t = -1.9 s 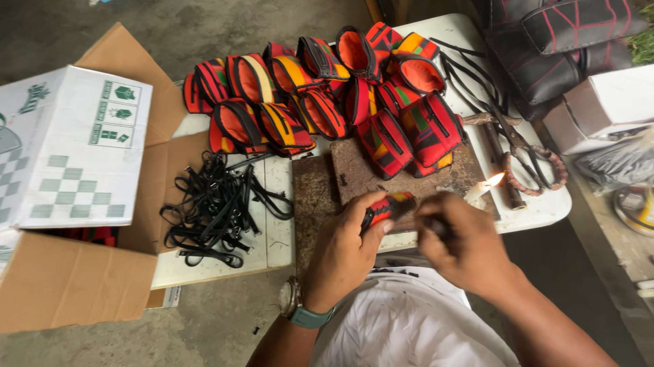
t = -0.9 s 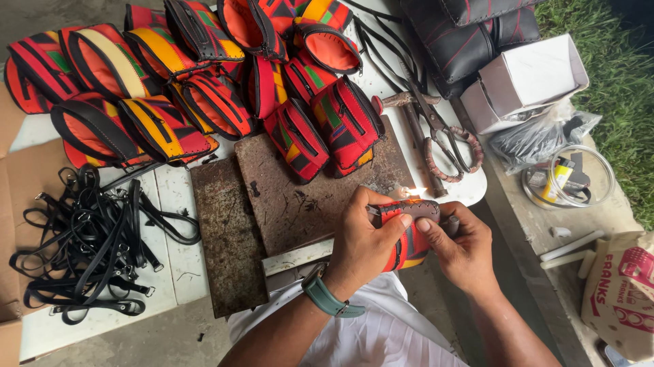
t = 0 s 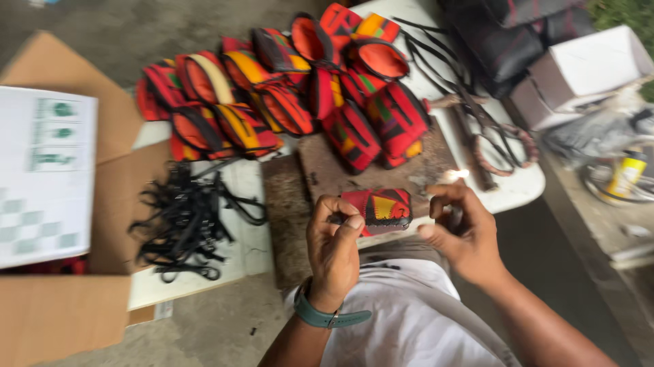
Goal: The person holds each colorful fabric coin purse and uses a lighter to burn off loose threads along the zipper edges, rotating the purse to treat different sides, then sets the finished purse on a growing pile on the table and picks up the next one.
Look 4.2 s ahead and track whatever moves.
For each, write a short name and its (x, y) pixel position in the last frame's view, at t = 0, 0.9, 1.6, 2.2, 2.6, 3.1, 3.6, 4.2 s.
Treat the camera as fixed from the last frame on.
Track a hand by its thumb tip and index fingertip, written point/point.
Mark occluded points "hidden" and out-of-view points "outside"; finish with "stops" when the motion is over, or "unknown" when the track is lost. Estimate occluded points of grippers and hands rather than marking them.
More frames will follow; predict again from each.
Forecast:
red patchwork coin purse with brown corner: (376, 211) (341, 198) (348, 210) (325, 174) (320, 182) (229, 111) (246, 113) (246, 113)
red patchwork coin purse with black zipper: (352, 136) (352, 136) (352, 136) (352, 136) (352, 136) (352, 136) (352, 136) (358, 213)
small dark lighter: (453, 215) (401, 198) (393, 205) (411, 189) (394, 196) (393, 220) (391, 225) (405, 188)
left hand: (362, 217)/(354, 210) (322, 217)/(295, 174) (302, 204)/(328, 187) (332, 218)/(333, 199) (323, 204)/(330, 193) (225, 76)/(191, 67) (324, 115)/(318, 75) (351, 218)/(343, 203)
right hand: (416, 232)/(425, 191) (380, 207)/(370, 188) (365, 220)/(360, 193) (380, 202)/(379, 169) (371, 214)/(364, 181) (370, 235)/(363, 214) (371, 238)/(365, 219) (378, 210)/(376, 169)

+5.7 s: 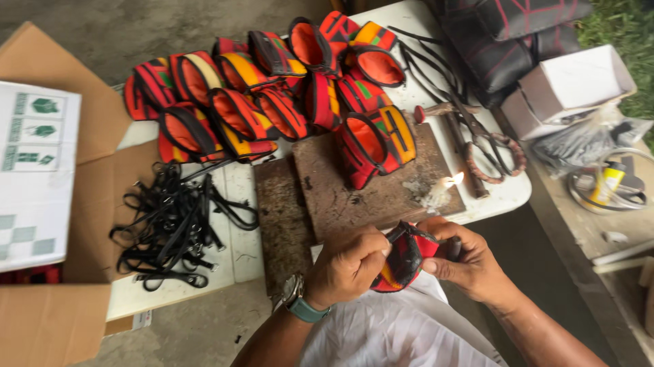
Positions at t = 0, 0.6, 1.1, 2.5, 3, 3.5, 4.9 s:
red patchwork coin purse with black zipper: (403, 258) (459, 247) (463, 235) (462, 230) (444, 290) (455, 260) (498, 251)
small dark lighter: (453, 247) (504, 245) (510, 235) (514, 229) (490, 259) (499, 249) hidden
left hand: (382, 249)/(384, 245) (443, 238)/(448, 231) (444, 226)/(450, 216) (441, 215)/(443, 207) (424, 280)/(443, 265) (441, 257)/(436, 259) (459, 216)/(447, 217)
right hand: (427, 266)/(431, 247) (475, 249)/(480, 240) (479, 237)/(486, 231) (479, 232)/(488, 225) (466, 265)/(467, 271) (515, 265)/(472, 217) (489, 203)/(480, 196)

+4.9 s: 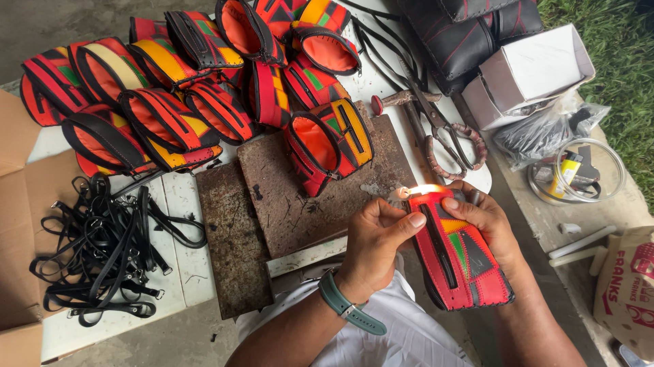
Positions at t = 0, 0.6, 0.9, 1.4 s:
red patchwork coin purse with black zipper: (457, 251) (456, 253) (436, 274) (419, 279)
small dark lighter: hidden hidden (479, 242) (466, 253)
left hand: (417, 218)/(406, 217) (421, 224)/(409, 222) (402, 237)/(407, 240) (377, 280)/(389, 275)
right hand: (449, 199)/(440, 190) (454, 207)/(449, 197) (453, 257)/(459, 232) (435, 273)/(444, 242)

